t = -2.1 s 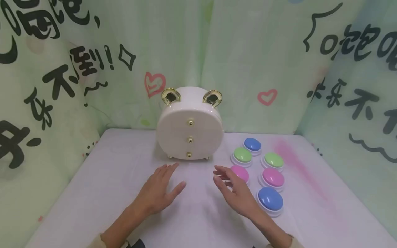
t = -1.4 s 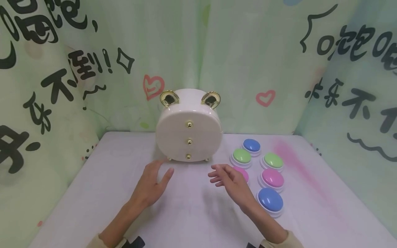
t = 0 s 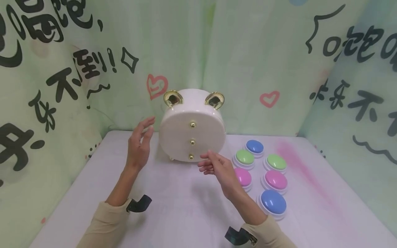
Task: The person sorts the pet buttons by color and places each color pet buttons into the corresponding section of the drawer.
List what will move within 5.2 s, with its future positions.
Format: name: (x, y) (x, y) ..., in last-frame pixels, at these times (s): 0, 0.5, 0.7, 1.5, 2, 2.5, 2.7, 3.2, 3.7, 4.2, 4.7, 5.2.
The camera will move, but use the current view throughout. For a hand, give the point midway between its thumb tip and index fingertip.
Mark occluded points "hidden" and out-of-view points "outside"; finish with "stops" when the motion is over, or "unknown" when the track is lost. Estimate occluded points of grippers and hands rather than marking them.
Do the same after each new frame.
white top drawer with gold knob: (193, 125) (193, 125) (193, 125) (193, 125) (193, 125) (192, 125) (192, 125) (192, 124) (193, 127) (193, 130) (193, 133) (192, 135)
left hand: (160, 123) (159, 117) (160, 114) (166, 116) (170, 115) (171, 114) (171, 114) (171, 114) (171, 113) (172, 115) stops
right hand: (209, 154) (205, 151) (203, 149) (199, 138) (199, 130) (195, 128) (195, 127) (196, 127) (197, 130) (197, 136) (197, 141) (195, 147)

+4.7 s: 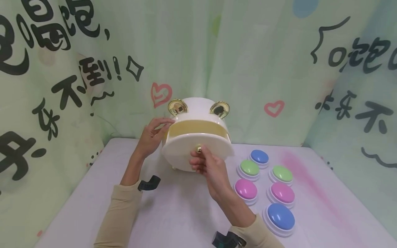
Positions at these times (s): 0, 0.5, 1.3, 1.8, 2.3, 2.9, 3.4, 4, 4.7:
right hand: (202, 149) (199, 156) (200, 161) (200, 169) (209, 176) (223, 166) (250, 150) (263, 141) (261, 144)

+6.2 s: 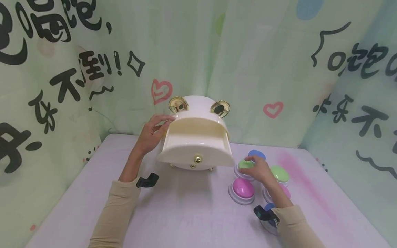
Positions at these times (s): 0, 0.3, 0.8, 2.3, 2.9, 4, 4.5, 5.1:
green pet button: (245, 168) (245, 168) (244, 168) (247, 165) (251, 161) (252, 149) (250, 142) (249, 138)
right hand: (247, 164) (248, 164) (248, 164) (251, 161) (255, 158) (259, 146) (258, 142) (256, 138)

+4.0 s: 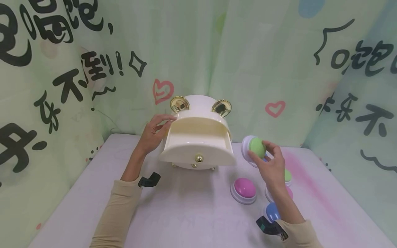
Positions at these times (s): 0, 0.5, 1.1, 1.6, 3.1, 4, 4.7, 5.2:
green pet button: (254, 149) (252, 142) (250, 137) (245, 135) (215, 139) (210, 142) stops
right hand: (261, 146) (260, 141) (258, 137) (253, 136) (233, 136) (237, 140) (242, 146) (246, 148)

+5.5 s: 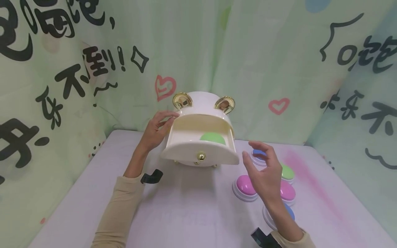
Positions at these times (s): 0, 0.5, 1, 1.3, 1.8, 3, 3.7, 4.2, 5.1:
right hand: (252, 148) (256, 151) (262, 154) (263, 157) (265, 159) (277, 163) (281, 166) (284, 168) (287, 166)

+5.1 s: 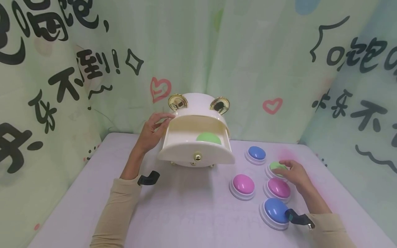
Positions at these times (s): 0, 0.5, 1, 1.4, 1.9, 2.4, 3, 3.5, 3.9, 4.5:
green pet button: (277, 170) (277, 170) (277, 170) (277, 170) (277, 170) (277, 170) (278, 168) (279, 163) (279, 161) (278, 158)

